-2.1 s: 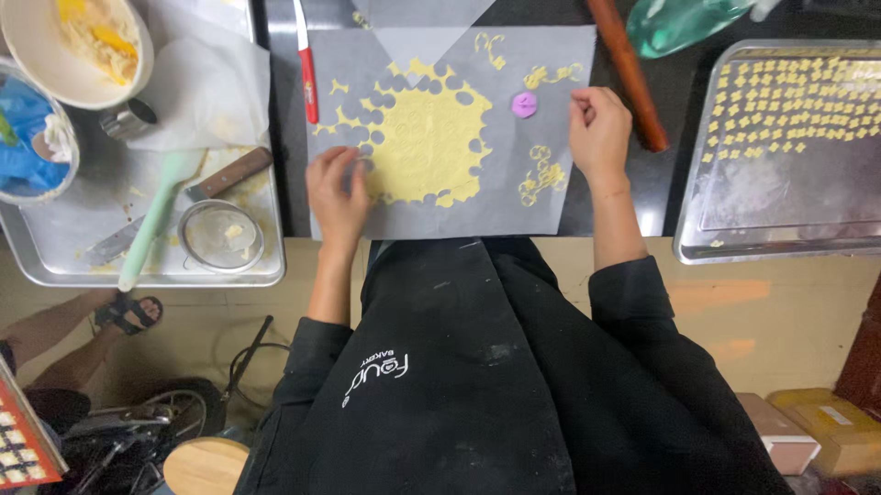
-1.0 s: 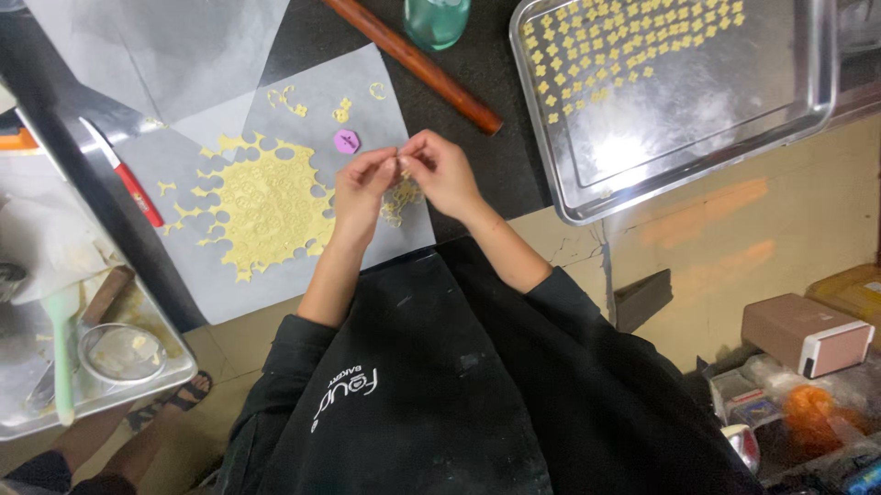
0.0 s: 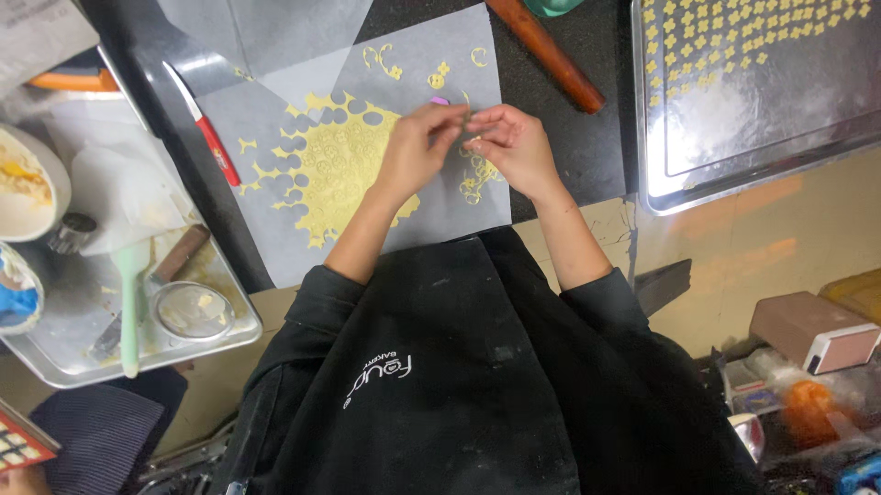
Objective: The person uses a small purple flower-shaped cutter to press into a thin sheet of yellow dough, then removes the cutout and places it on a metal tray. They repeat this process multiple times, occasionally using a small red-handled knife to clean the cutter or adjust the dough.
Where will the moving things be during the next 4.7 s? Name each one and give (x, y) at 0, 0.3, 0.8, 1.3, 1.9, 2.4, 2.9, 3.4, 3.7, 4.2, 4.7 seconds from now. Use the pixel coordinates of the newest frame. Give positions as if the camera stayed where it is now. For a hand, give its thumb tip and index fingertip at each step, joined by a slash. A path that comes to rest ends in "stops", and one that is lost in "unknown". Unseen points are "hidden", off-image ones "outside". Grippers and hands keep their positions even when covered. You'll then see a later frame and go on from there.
small yellow dough flower: (472, 139) (491, 120) (483, 114) stops
left hand: (453, 130)/(462, 106) (436, 91)/(435, 76) (440, 85)/(431, 81) (448, 94)/(446, 92) (431, 131)/(430, 132) (479, 126)/(482, 117) (446, 159)/(449, 155) (470, 190)/(468, 178) (464, 188)/(462, 183) (485, 124)/(483, 114) (488, 163)/(488, 156)
right hand: (474, 144)/(476, 121) (489, 130)/(497, 111) (494, 94)/(499, 90) (453, 92)/(454, 95) (502, 104)/(502, 106) (508, 165)/(508, 164) (491, 187)/(493, 181) (489, 179)/(493, 172) (500, 143)/(502, 136) (502, 160)/(507, 144) (502, 173)/(507, 165)

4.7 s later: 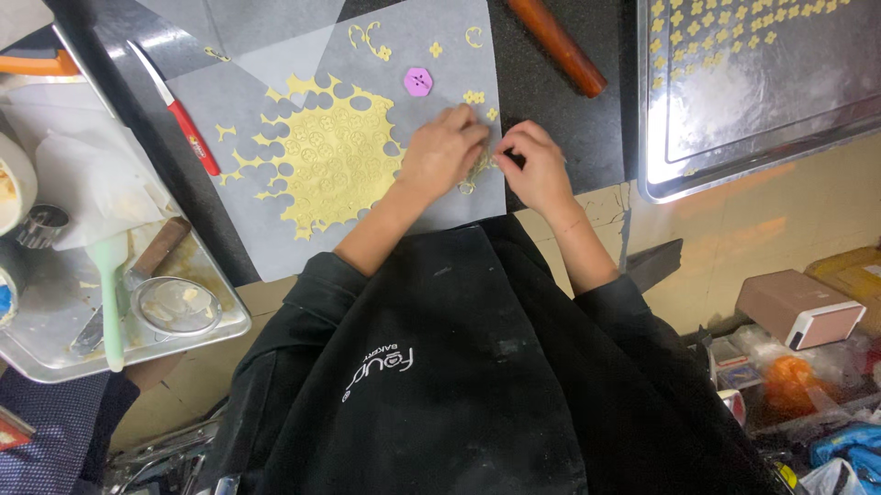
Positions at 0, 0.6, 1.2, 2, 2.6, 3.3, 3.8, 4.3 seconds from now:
small yellow dough flower: hidden hidden hidden hidden hidden (485, 185) (495, 210) (474, 192)
left hand: (481, 146)/(481, 139) (452, 165)/(455, 152) (449, 182)/(456, 174) (445, 185)/(442, 174) (436, 177)/(438, 165) (474, 186)/(482, 183) (491, 218)/(499, 213) (475, 199)/(484, 200)
right hand: (496, 157)/(502, 149) (493, 171)/(499, 162) (467, 182)/(473, 168) (460, 181)/(464, 172) (457, 178)/(464, 172) (488, 204)/(500, 181) (505, 216)/(513, 204) (524, 195)/(519, 186)

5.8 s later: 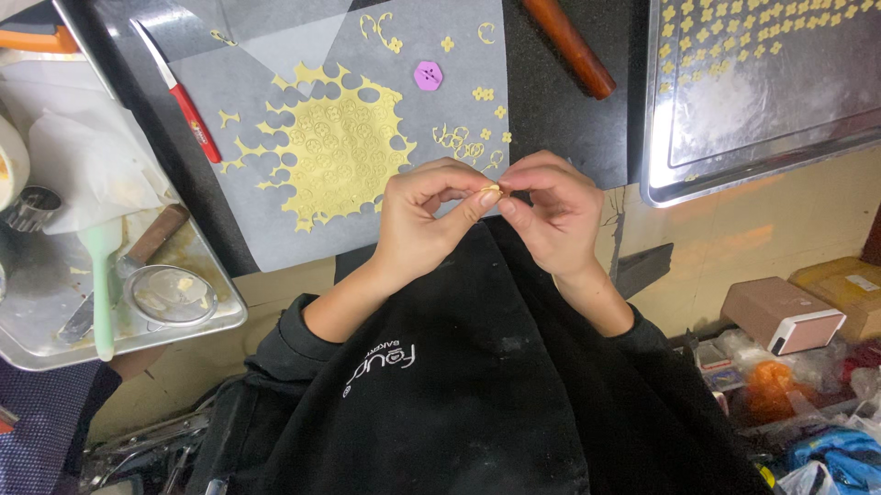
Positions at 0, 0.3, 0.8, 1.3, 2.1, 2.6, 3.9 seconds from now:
small yellow dough flower: (493, 190) (491, 193) (490, 195) (483, 179) (493, 185) (484, 186) (424, 158)
left hand: (492, 198)/(494, 189) (489, 201)/(494, 189) (475, 195)/(484, 194) (473, 182)/(483, 179) (477, 192)/(492, 190) (478, 203)/(485, 190) (414, 168)/(426, 159)
right hand: (501, 202)/(505, 179) (500, 202)/(508, 183) (503, 201)/(499, 185) (500, 191)/(499, 174) (501, 192)/(502, 177) (497, 188)/(496, 181) (442, 164)/(441, 156)

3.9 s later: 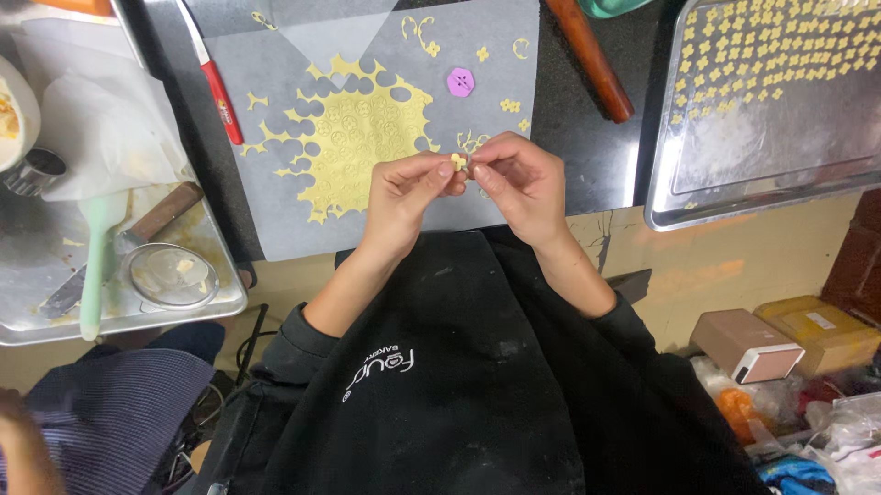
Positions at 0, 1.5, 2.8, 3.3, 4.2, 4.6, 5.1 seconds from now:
purple flower cutter: (460, 81) (498, 179) (500, 238) (494, 242) stops
small yellow dough flower: (458, 162) (498, 177) (497, 242) (491, 246) (489, 244) (485, 244) (480, 242)
left hand: (448, 170)/(459, 163) (505, 202)/(501, 161) (484, 279)/(504, 228) (484, 252)/(490, 237) (488, 251)/(479, 230) (487, 256)/(473, 224) (488, 245)/(482, 225)
right hand: (477, 169)/(476, 161) (498, 183)/(499, 179) (505, 233)/(501, 225) (499, 240)/(492, 230) (496, 239)/(495, 229) (501, 246)/(496, 233) (493, 246)/(493, 233)

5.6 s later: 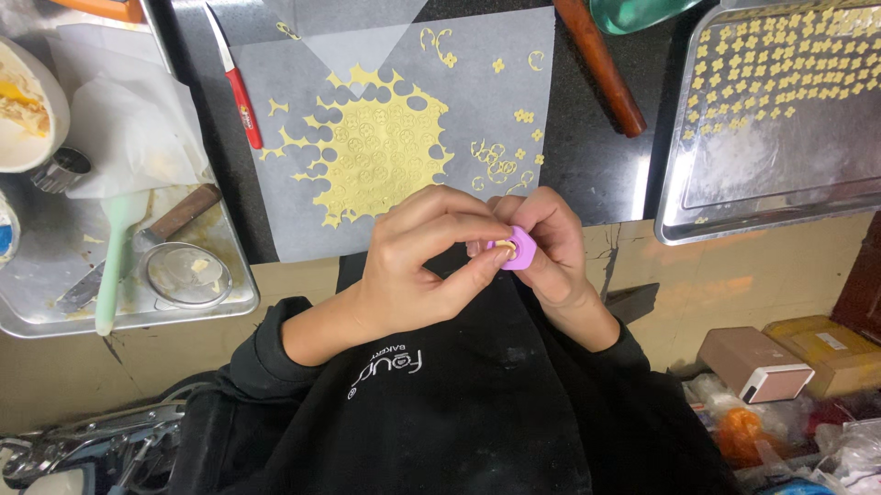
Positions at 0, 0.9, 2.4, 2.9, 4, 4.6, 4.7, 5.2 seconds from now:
purple flower cutter: (513, 249) (520, 247) (527, 238) (524, 237) (503, 97) (517, 127) (519, 132) (534, 165)
small yellow dough flower: (507, 247) (513, 248) (523, 235) (524, 237) hidden hidden hidden (533, 165)
left hand: (506, 250)/(504, 231) (507, 260)/(513, 236) (515, 249)/(515, 228) (514, 247)/(513, 226) (404, 192)/(403, 178) (397, 183)/(399, 171) (406, 190)/(408, 178) (451, 198)/(453, 183)
right hand: (514, 250)/(517, 236) (522, 247)/(523, 234) (517, 235)/(532, 222) (513, 234)/(528, 220) (508, 100)/(512, 101) (502, 97)/(495, 84) (501, 100)/(496, 88) (532, 168)/(534, 157)

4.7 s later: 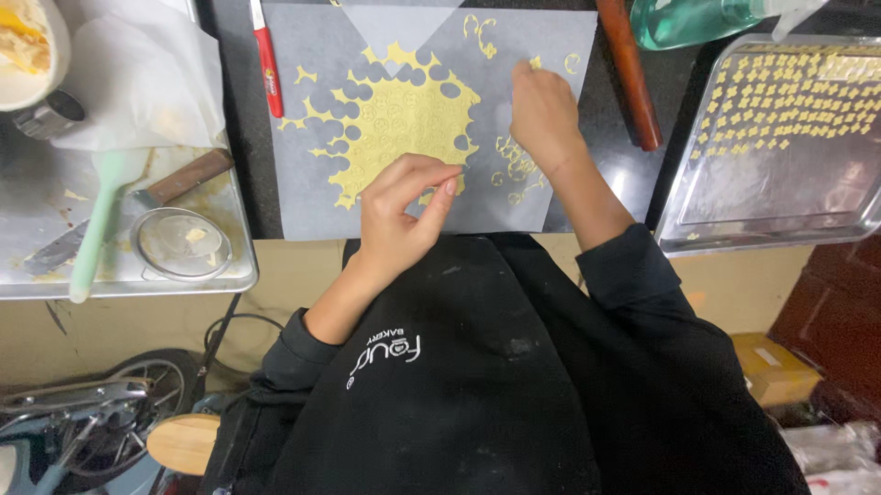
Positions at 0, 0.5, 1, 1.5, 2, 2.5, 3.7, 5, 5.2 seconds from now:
purple flower cutter: (553, 139) (570, 174) (577, 232) (574, 235) (569, 237) (543, 218) (271, 171) (514, 143) (514, 143)
red-handled knife: (264, 44) (264, 44) (264, 44) (264, 44) (264, 44) (264, 44) hidden (542, 164) (542, 164)
small yellow dough flower: hidden (569, 174) (570, 201) (572, 237) (576, 241) (539, 218) (268, 172) (515, 144) (515, 143)
left hand: (450, 184)/(455, 173) (497, 198)/(504, 183) (574, 252)/(591, 230) (566, 250)/(597, 245) (573, 253)/(583, 233) (547, 248)/(550, 195) (282, 182)/(264, 152) (517, 160)/(521, 124) (516, 159)/(520, 122)
right hand: (528, 103)/(525, 91) (568, 177)/(570, 166) (578, 230)/(574, 225) (581, 237)/(570, 230) (573, 235)/(565, 228) (543, 217)/(533, 207) outside (559, 185)/(560, 181) (560, 184)/(561, 178)

